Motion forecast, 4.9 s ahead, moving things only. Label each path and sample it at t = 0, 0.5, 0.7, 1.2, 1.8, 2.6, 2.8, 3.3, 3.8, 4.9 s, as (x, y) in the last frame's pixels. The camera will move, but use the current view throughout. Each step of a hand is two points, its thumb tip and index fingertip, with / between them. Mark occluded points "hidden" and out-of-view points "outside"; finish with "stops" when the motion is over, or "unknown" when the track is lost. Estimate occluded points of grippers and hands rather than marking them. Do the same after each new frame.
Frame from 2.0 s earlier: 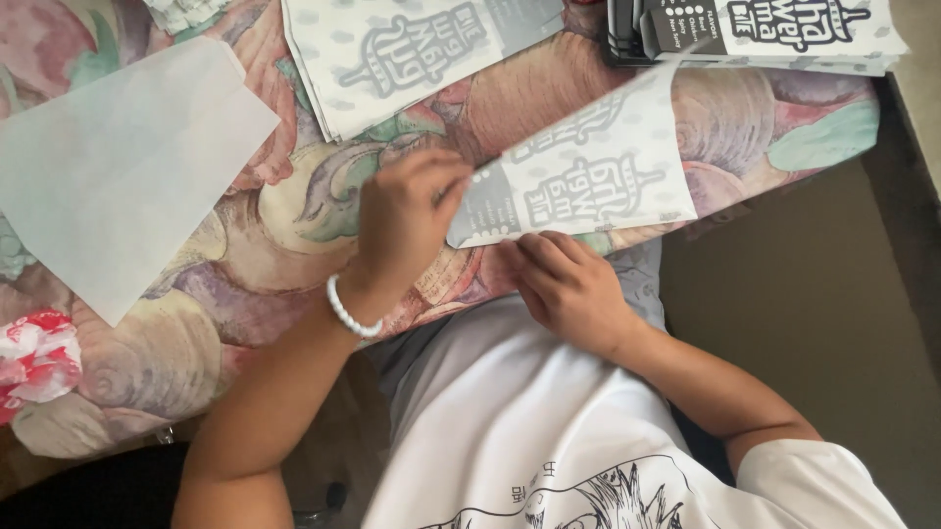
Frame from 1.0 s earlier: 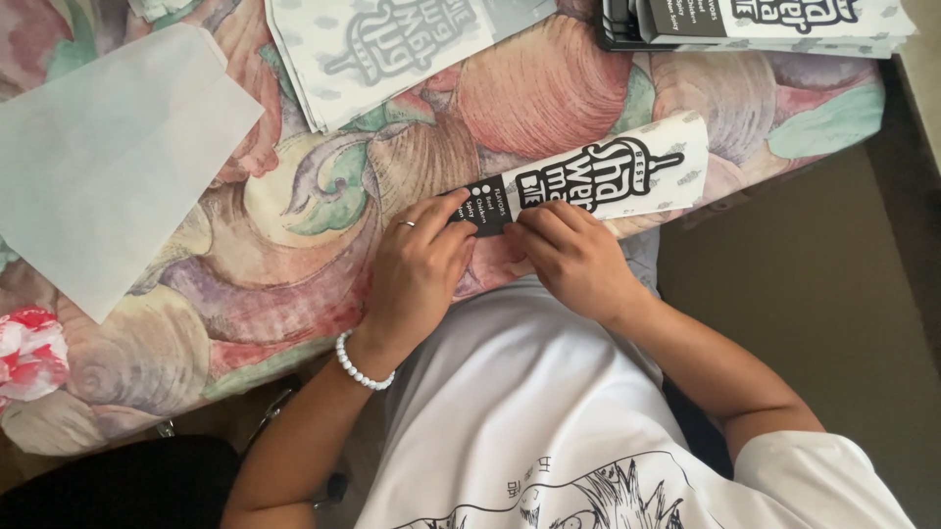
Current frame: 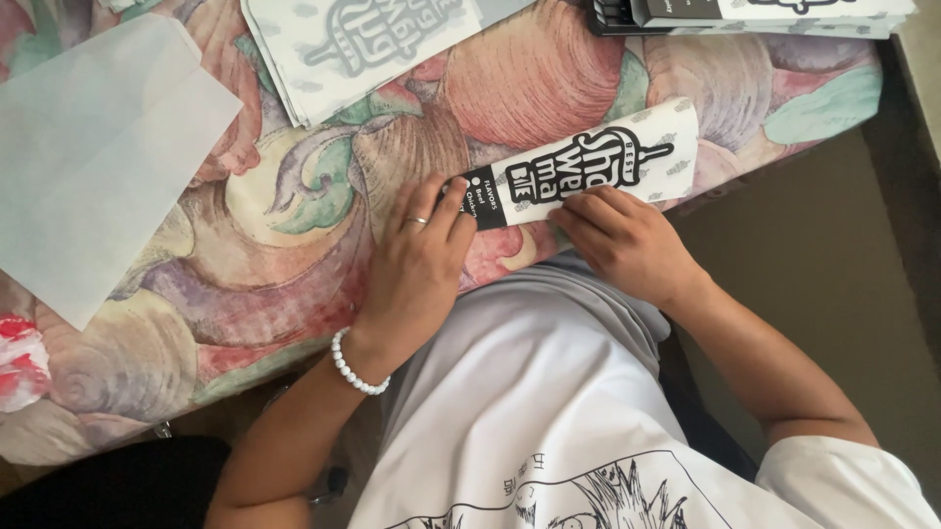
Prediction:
left hand: (468, 235)/(461, 228) (464, 234)/(465, 234) (465, 230)/(464, 231) (471, 228)/(475, 221) (474, 224)/(478, 219) (501, 229)/(505, 223) (502, 227)/(504, 220) (504, 228)/(503, 215) (496, 231)/(508, 211) (493, 228)/(503, 216)
right hand: (564, 222)/(562, 218) (608, 209)/(598, 208) (606, 212)/(597, 210) (569, 217)/(559, 213) (608, 208)/(607, 206) (582, 210)/(578, 209) (597, 207)/(592, 207) (624, 204)/(622, 202) (629, 203)/(631, 200) (620, 130)/(611, 123)

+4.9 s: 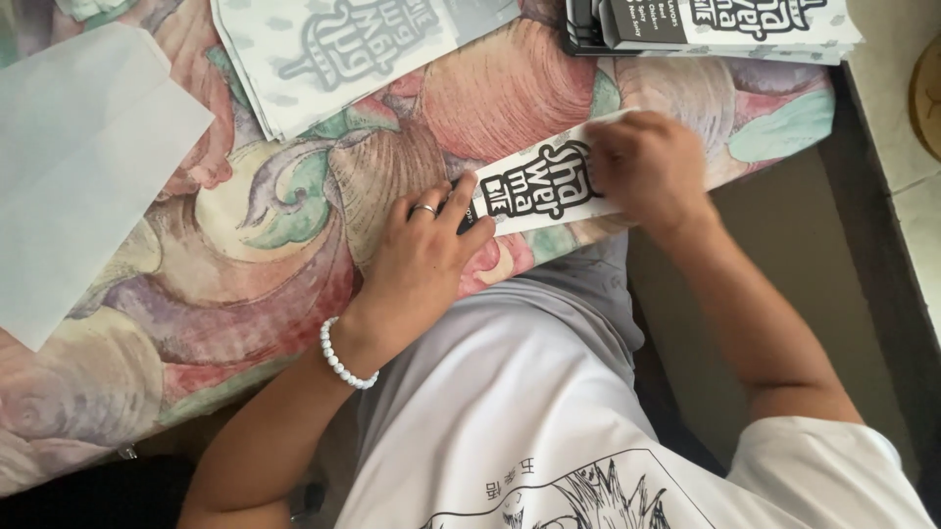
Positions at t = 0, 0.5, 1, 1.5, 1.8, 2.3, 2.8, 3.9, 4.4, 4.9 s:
black-and-white printed shawarma paper wrapper: (532, 187) (528, 185) (532, 183) (526, 183) (531, 181) (612, 157) (765, 29) outside stops
black-and-white printed shawarma paper wrapper: (357, 23) (357, 23) (357, 23) (357, 23) (357, 23) (357, 23) (357, 23) outside outside outside
left hand: (471, 241)/(480, 230) (480, 271)/(520, 219) (447, 249)/(472, 228) (441, 246)/(465, 225) (434, 243)/(481, 210) (477, 192)/(496, 153) (337, 115)/(309, 66) (321, 68)/(307, 58) (300, 116)/(291, 109) (298, 119)/(231, 79)
right hand: (595, 145)/(585, 139) (611, 223)/(584, 217) (617, 215)/(608, 205) (531, 193)/(529, 162) (646, 141)/(653, 105) (757, 89)/(752, 116) (700, 4)/outside (373, 97)/(328, 8) (353, 55)/(360, 62) (316, 76)/(319, 60)

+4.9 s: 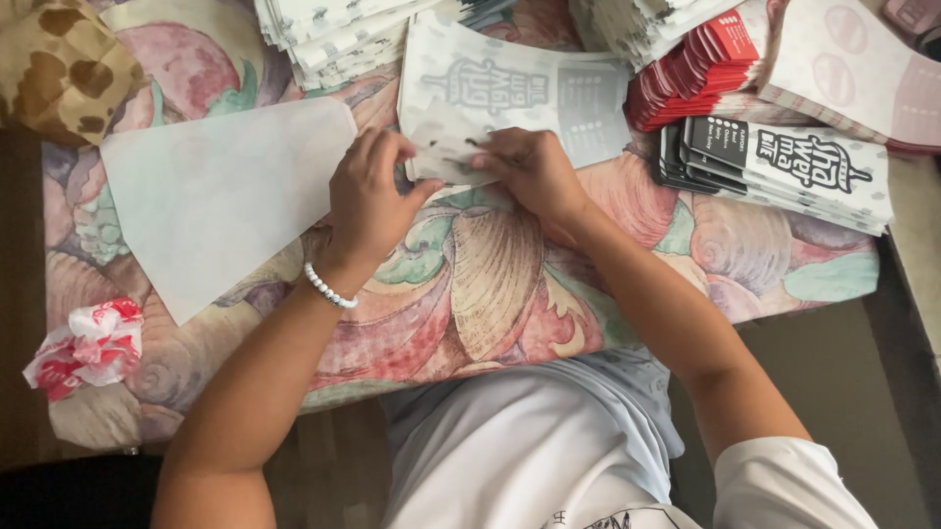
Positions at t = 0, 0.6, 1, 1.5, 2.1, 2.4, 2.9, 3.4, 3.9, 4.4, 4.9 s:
black-and-white printed shawarma paper wrapper: (512, 110) (506, 113) (534, 43) (568, 231) (598, 207) (599, 208) (598, 224) (601, 212) (600, 212) (603, 210) (601, 221)
left hand: (440, 191)/(410, 155) (437, 179)/(431, 168) (464, 199)/(451, 173) (515, 205)/(509, 193) (536, 214)/(529, 191) (518, 208)/(504, 192) (521, 216)/(511, 204) (535, 213)/(534, 204) (530, 209)/(528, 209) (524, 213)/(526, 210) (514, 214)/(509, 216)
right hand: (465, 163)/(469, 152) (465, 176)/(471, 160) (574, 81)/(624, 36) (568, 323)/(589, 277) (687, 250)/(762, 205) (683, 250)/(759, 207) (691, 260)/(762, 212) (685, 256)/(742, 212) (682, 255)/(736, 214) (680, 256)/(723, 213) (717, 257)/(790, 202)

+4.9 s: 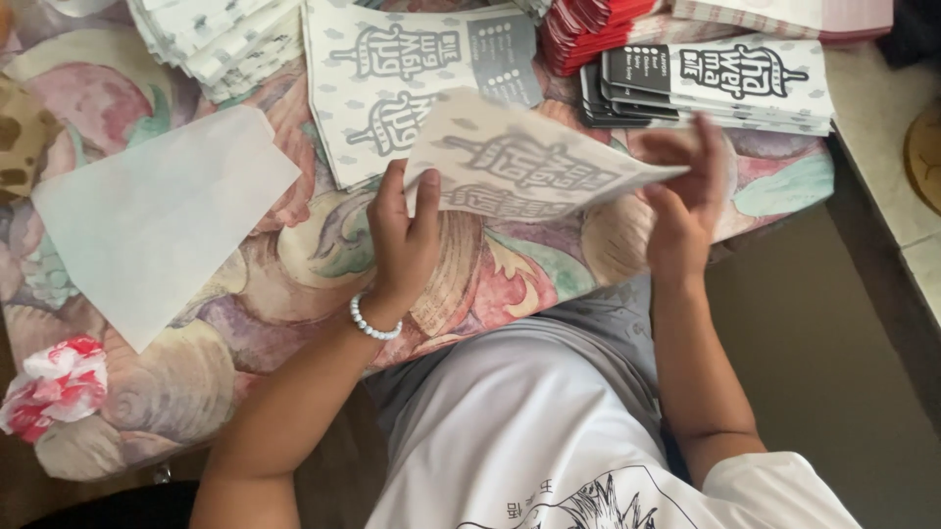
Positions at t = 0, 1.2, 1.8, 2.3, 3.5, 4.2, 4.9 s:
black-and-white printed shawarma paper wrapper: (526, 170) (544, 261) (540, 254) (533, 250) (536, 253) stops
left hand: (429, 179)/(427, 182) (436, 194)/(430, 168) (454, 179)/(452, 178) (445, 170)/(452, 177) (416, 180)/(414, 197) (465, 210)/(478, 183) (474, 209)/(504, 185)
right hand: (647, 184)/(707, 111) (529, 176)/(526, 177) (514, 177)/(513, 177) (541, 191)/(510, 176) (534, 190)/(487, 190) (620, 182)/(614, 191) (611, 193)/(559, 193)

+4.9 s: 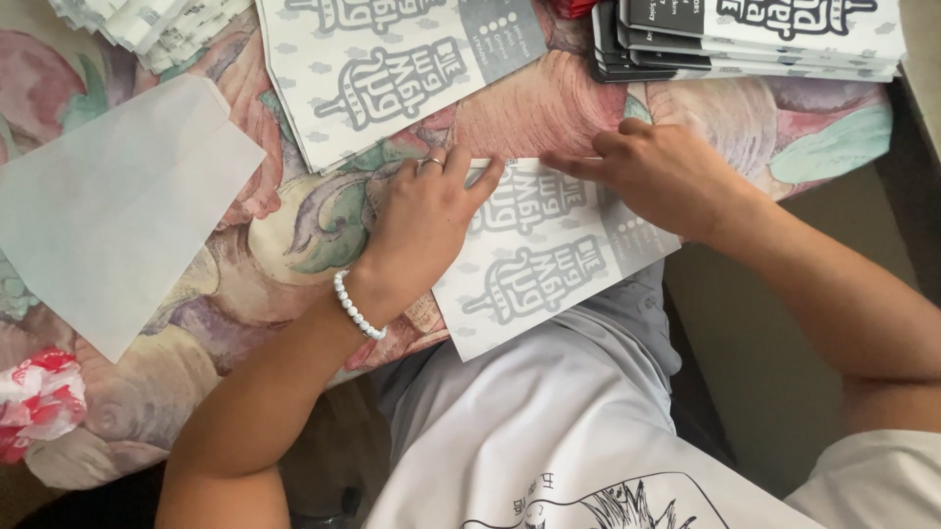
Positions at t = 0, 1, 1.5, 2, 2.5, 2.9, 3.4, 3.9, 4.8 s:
left hand: (463, 193)/(496, 163) (464, 195)/(509, 163) (531, 198)/(554, 159) (535, 204)/(568, 154) (539, 197)/(587, 156) (539, 198)/(583, 165) (539, 197)/(580, 166) (540, 200)/(581, 167) (547, 187)/(579, 169)
right hand: (622, 167)/(561, 169) (617, 175)/(552, 172) (622, 176)/(622, 179) (656, 181)/(615, 162) (656, 178)/(614, 162) (650, 180)/(637, 177) (647, 200)/(639, 178) (640, 199)/(625, 176) (656, 184)/(641, 174)

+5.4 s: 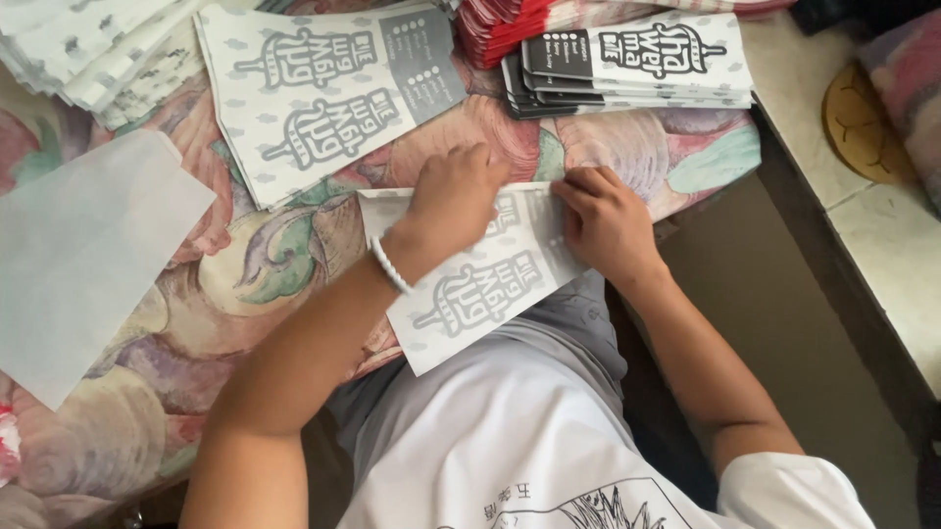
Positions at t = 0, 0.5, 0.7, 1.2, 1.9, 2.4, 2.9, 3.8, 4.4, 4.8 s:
black-and-white printed shawarma paper wrapper: (482, 257) (534, 192) (509, 127) (492, 145) (460, 186) (466, 185) (477, 199) (467, 208) stops
left hand: (489, 211)/(500, 184) (500, 169)/(500, 145) (433, 154)/(420, 154) (433, 191)/(437, 179) (355, 198)/(352, 186) (360, 210)/(364, 202) (385, 266)/(395, 259) (385, 260)/(381, 263) (392, 265)/(395, 256) (392, 266)/(397, 261)
right hand: (570, 201)/(552, 190) (642, 154)/(727, 84) (591, 170)/(664, 72) (552, 152)/(579, 178) (461, 147)/(466, 136) (429, 287)/(423, 277) (404, 302)/(406, 280) (404, 268)/(410, 259) (455, 257)/(460, 247) (440, 257)/(442, 253)

